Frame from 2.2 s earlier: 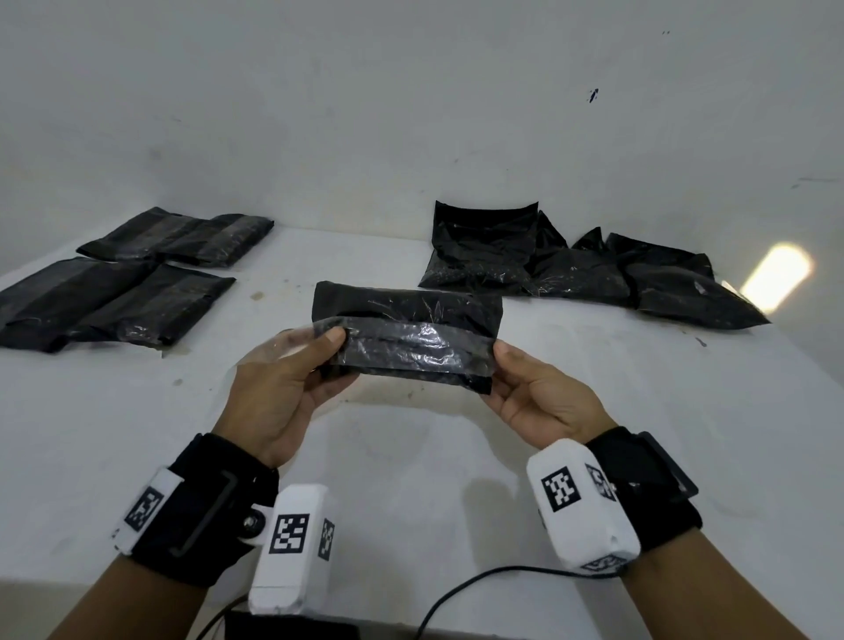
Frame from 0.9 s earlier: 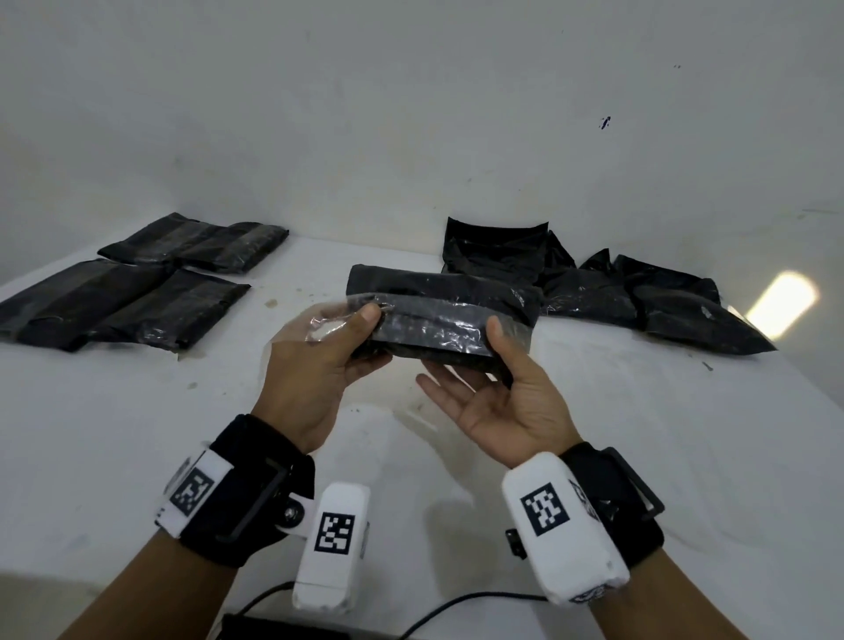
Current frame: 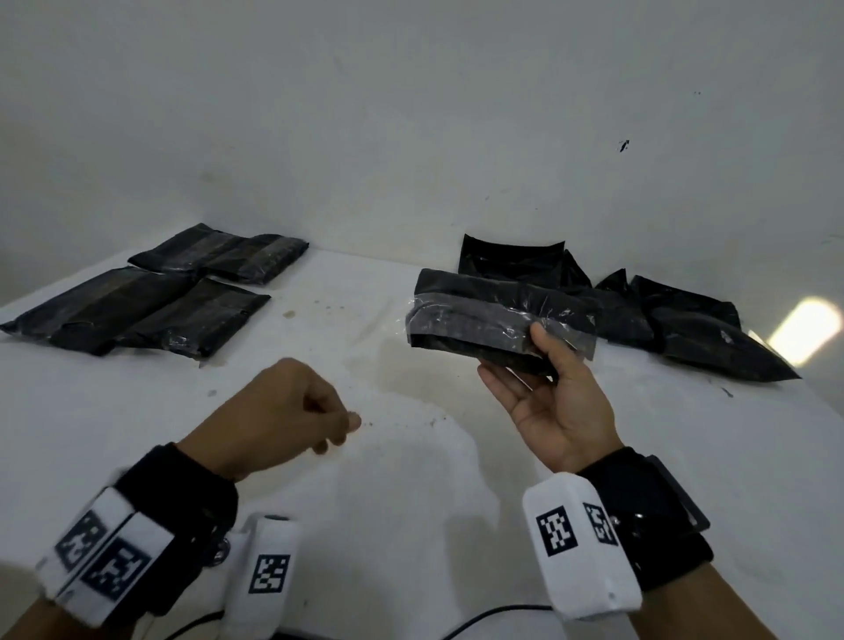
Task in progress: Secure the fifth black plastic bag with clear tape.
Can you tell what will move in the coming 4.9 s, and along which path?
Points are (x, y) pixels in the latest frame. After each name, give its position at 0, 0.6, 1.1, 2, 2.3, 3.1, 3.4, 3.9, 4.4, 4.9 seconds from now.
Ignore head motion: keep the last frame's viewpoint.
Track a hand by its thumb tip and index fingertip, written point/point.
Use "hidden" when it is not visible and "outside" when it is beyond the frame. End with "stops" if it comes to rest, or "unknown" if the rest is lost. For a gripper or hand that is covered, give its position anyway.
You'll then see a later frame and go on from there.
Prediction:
small black plastic bag with clear tape: (498, 321) (471, 318) (453, 327) (406, 335) (404, 337) (394, 357) (387, 353) (390, 356) (391, 361) (379, 363)
left hand: (359, 416)/(344, 440) (408, 298)/(422, 321) (403, 317)/(417, 318) (375, 328)/(389, 319) (384, 334)/(388, 322) (367, 358)/(377, 338) (358, 353)/(369, 338) (365, 359)/(372, 333) (365, 365)/(376, 339) (351, 357)/(363, 349)
right hand: (527, 331)/(514, 328) (507, 335)/(489, 323) (486, 345)/(463, 334) (507, 346)/(495, 351) (492, 359)/(487, 355) (478, 367)/(496, 379) (480, 376)/(477, 367) (476, 378)/(465, 366) (479, 364)/(469, 372) (468, 385)/(461, 397)

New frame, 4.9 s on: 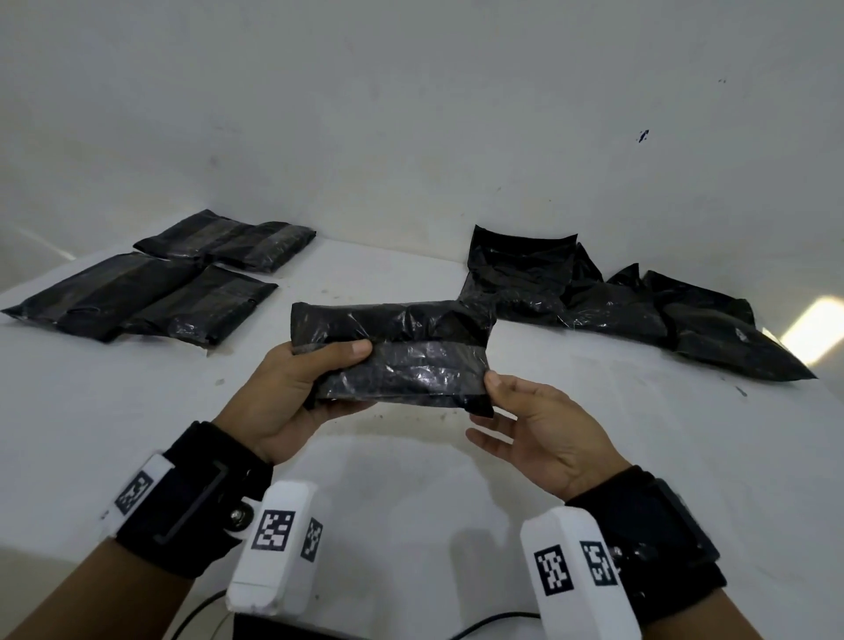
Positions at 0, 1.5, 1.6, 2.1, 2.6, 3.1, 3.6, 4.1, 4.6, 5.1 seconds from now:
small black plastic bag with clear tape: (392, 355) (408, 407) (407, 407) (406, 411) (414, 403) (408, 414) (413, 420) stops
left hand: (364, 349)/(375, 341) (398, 457)/(400, 393) (403, 447)/(400, 391) (385, 416)/(409, 399) (418, 390)/(401, 352) (396, 428)/(394, 363) (384, 435)/(390, 366) (412, 388)/(396, 379) (373, 393)/(396, 373) (408, 388)/(397, 376)
right hand: (483, 380)/(475, 392) (402, 424)/(401, 372) (407, 421)/(402, 375) (414, 422)/(403, 380) (416, 403)/(410, 359) (413, 431)/(422, 361) (443, 445)/(431, 368) (419, 398)/(424, 361) (444, 408)/(426, 369) (422, 391)/(418, 379)

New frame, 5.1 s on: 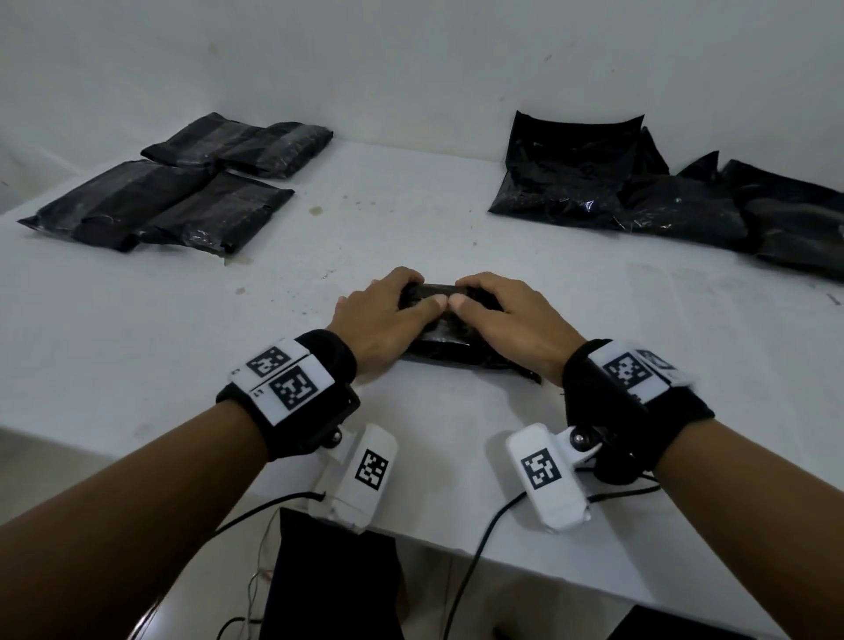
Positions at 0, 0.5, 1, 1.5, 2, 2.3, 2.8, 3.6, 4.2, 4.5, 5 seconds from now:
left hand: (438, 292)/(427, 282) (398, 299)/(423, 282) (454, 331)/(425, 286) (407, 343)/(417, 281) (424, 342)/(416, 258) (454, 376)/(445, 297) (451, 388)/(446, 310) (390, 322)/(403, 269) (445, 389)/(392, 311) (447, 384)/(392, 308) (449, 403)/(392, 319)
right hand: (454, 296)/(450, 286) (498, 316)/(459, 284) (451, 345)/(455, 287) (493, 354)/(466, 289) (500, 340)/(492, 262) (450, 403)/(473, 313) (460, 385)/(480, 322) (501, 365)/(505, 317) (483, 394)/(517, 320) (467, 399)/(522, 327) (472, 400)/(516, 324)

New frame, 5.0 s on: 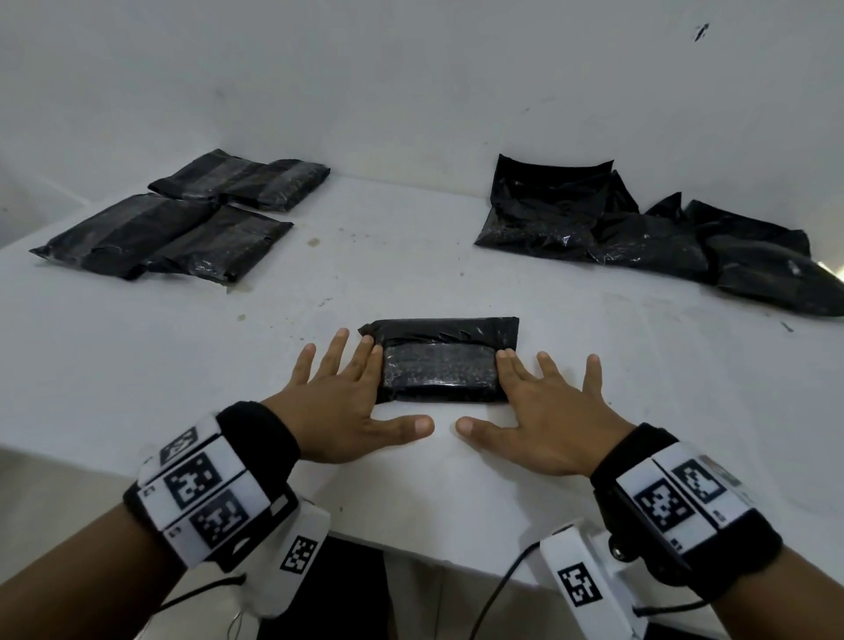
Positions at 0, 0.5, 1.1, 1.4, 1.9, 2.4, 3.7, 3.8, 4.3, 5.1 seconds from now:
small black plastic bag with clear tape: (442, 359) (447, 354) (494, 306) (472, 239) (460, 261) (479, 289) (448, 286) (441, 299) (445, 283) (453, 313)
left hand: (435, 422)/(384, 345) (427, 374)/(396, 284) (481, 312)/(487, 313) (445, 217)/(454, 209) (429, 289)/(437, 267) (400, 259)/(433, 274) (376, 257)/(398, 277) (372, 264)/(388, 276) (481, 272)/(351, 209) (436, 287)/(390, 206)
right hand: (458, 420)/(499, 350) (482, 393)/(505, 336) (547, 361)/(548, 317) (552, 295)/(533, 329) (519, 276)/(513, 292) (501, 259)/(499, 272) (488, 241)/(534, 233) (490, 282)/(514, 262) (473, 283)/(490, 261) (478, 289)/(484, 262)

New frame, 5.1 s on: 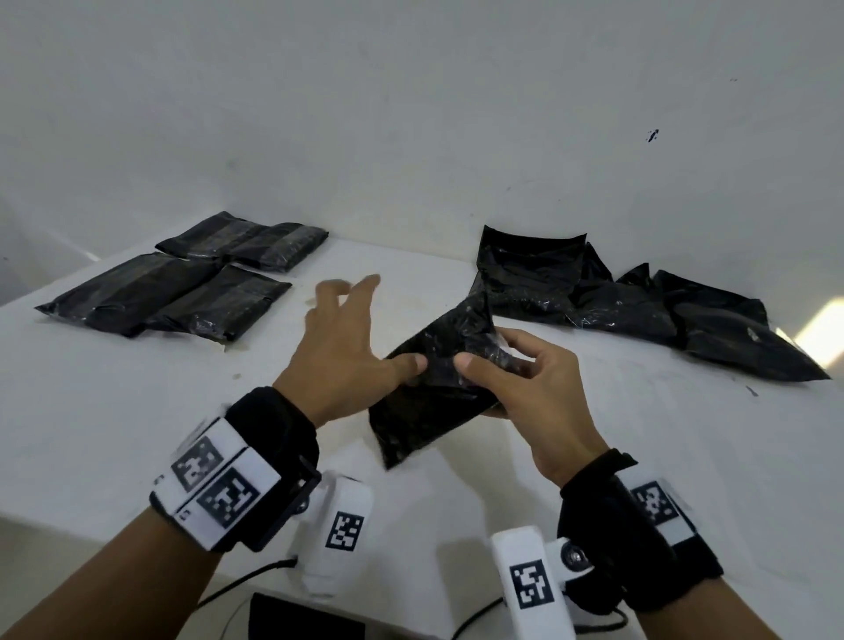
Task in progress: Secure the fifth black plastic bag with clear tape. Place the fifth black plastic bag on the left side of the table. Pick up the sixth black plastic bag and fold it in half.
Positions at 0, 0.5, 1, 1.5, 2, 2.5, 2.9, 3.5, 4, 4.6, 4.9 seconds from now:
small black plastic bag with clear tape: (440, 380) (434, 414) (421, 427) (391, 310) (346, 310) (344, 279) (350, 250) (353, 243) (338, 250) stops
large black plastic bag: (530, 274) (530, 274) (530, 274) (530, 274) (530, 274) (530, 274) (530, 274) (530, 274) (527, 279) (520, 265) (505, 278)
left hand: (425, 356)/(385, 281) (461, 328)/(459, 338) (432, 284)/(442, 313) (366, 280)/(394, 309) (310, 307)/(319, 313) (358, 304)/(317, 272) (357, 268)/(329, 240) (377, 256)/(348, 228) (491, 274)/(475, 277) (482, 291)/(490, 280) (467, 297)/(480, 270)
right hand: (463, 359)/(469, 334) (433, 367)/(447, 378) (455, 325)/(453, 370) (390, 363)/(379, 288) (368, 289)/(365, 303) (348, 272)/(348, 286) (392, 281)/(401, 277) (437, 272)/(444, 266) (557, 288)/(570, 291) (548, 284)/(555, 284) (554, 275)/(546, 270)

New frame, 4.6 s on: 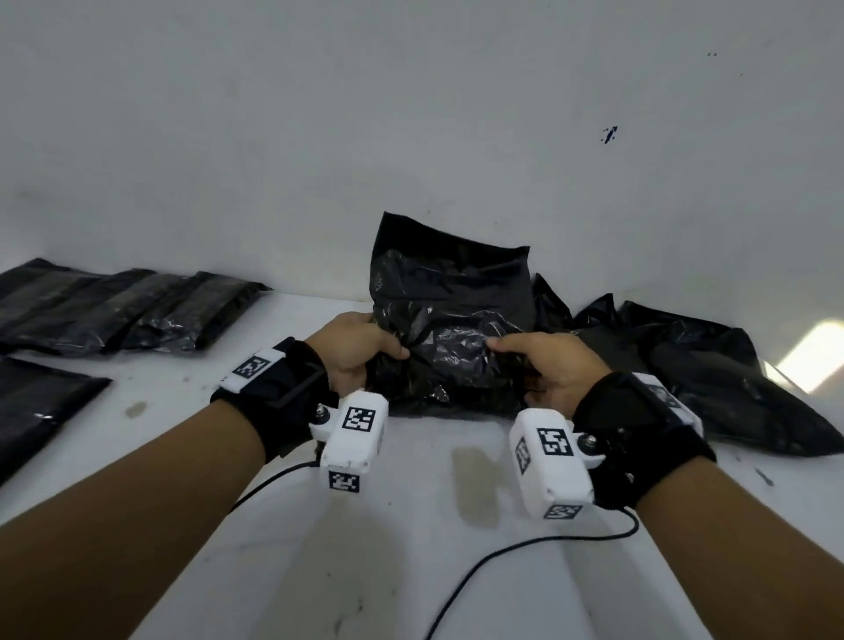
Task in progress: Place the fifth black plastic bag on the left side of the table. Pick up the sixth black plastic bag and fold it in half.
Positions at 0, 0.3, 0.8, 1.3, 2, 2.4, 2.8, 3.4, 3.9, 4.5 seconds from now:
large black plastic bag: (451, 321) (423, 359) (355, 513) outside outside outside outside outside outside outside
left hand: (399, 365)/(411, 344) (358, 411)/(382, 354) (260, 507)/(278, 423) outside/(259, 631) outside/(270, 626) outside outside/(227, 612) outside outside outside
right hand: (489, 349)/(499, 350) (493, 355)/(482, 344) (421, 583)/(414, 480) outside/(411, 632) outside outside outside/(430, 628) outside/(426, 620) outside outside

